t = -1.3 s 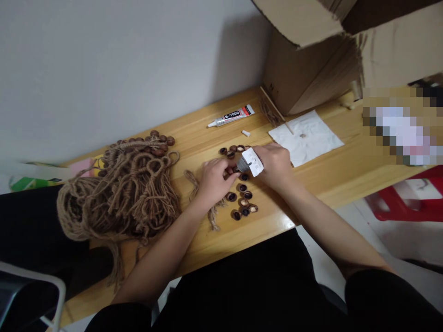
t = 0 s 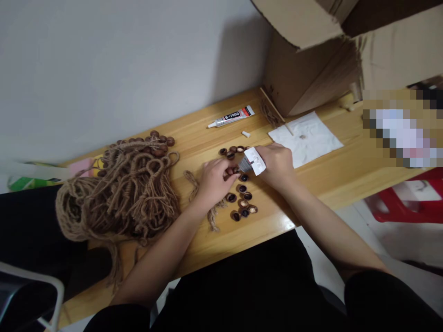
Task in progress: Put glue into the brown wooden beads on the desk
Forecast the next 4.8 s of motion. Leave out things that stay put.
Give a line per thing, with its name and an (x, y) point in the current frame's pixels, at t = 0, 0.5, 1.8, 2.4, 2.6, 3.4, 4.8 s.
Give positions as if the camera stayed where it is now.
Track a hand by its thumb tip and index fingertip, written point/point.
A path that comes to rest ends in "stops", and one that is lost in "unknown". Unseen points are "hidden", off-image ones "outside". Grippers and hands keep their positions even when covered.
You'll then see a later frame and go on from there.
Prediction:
large B-7000 glue tube: (252, 161) (254, 160) (288, 137) (292, 136) (292, 135) (289, 136) (269, 147)
brown wooden bead: (230, 156) (230, 156) (230, 156) (230, 156) (230, 156) (234, 164) (236, 170)
left hand: (237, 174)/(234, 171) (238, 175)/(235, 171) (236, 175)/(236, 172) (242, 180)/(237, 174) (239, 174)/(236, 162) stops
right hand: (249, 159)/(256, 163) (250, 158)/(253, 161) (279, 124)/(281, 141) (281, 123)/(287, 137) (281, 123)/(285, 137) (280, 124)/(284, 136) (263, 138)/(269, 155)

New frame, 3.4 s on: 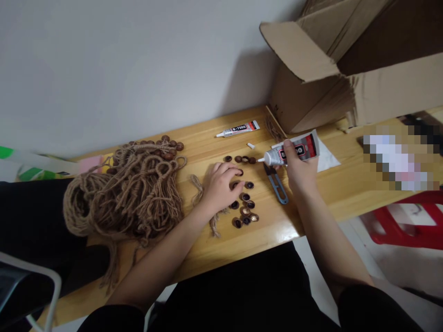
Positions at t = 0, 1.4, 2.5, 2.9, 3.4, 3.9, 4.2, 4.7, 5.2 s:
large B-7000 glue tube: (291, 151) (273, 159) (264, 165) (258, 168) (258, 171) (257, 172) (258, 171) stops
left hand: (243, 181)/(242, 175) (243, 180)/(241, 174) (241, 181)/(241, 178) (241, 181)/(239, 180) (240, 181)/(239, 181) (239, 182)/(240, 181) (240, 181)/(237, 184) stops
right hand: (284, 139)/(287, 151) (268, 150)/(272, 166) (260, 155)/(265, 169) (257, 161)/(258, 169) (256, 168)/(254, 168) (257, 168)/(253, 167) (256, 167)/(255, 168) (258, 167)/(255, 167) (257, 160)/(262, 170)

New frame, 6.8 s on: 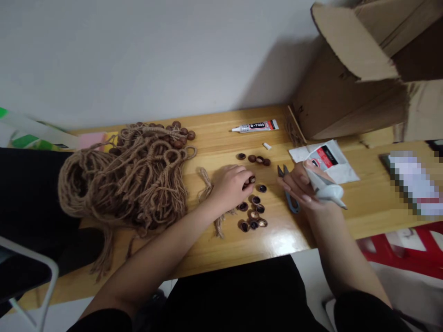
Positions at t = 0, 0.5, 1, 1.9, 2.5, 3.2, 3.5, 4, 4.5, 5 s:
large B-7000 glue tube: (323, 184) (313, 176) (307, 162) (278, 173) (276, 175) stops
right hand: (307, 160)/(306, 184) (298, 155)/(300, 177) (295, 150)/(302, 162) (277, 165)/(281, 177) (275, 166)/(277, 176) (276, 165)/(279, 177) (275, 165)/(279, 177) stops

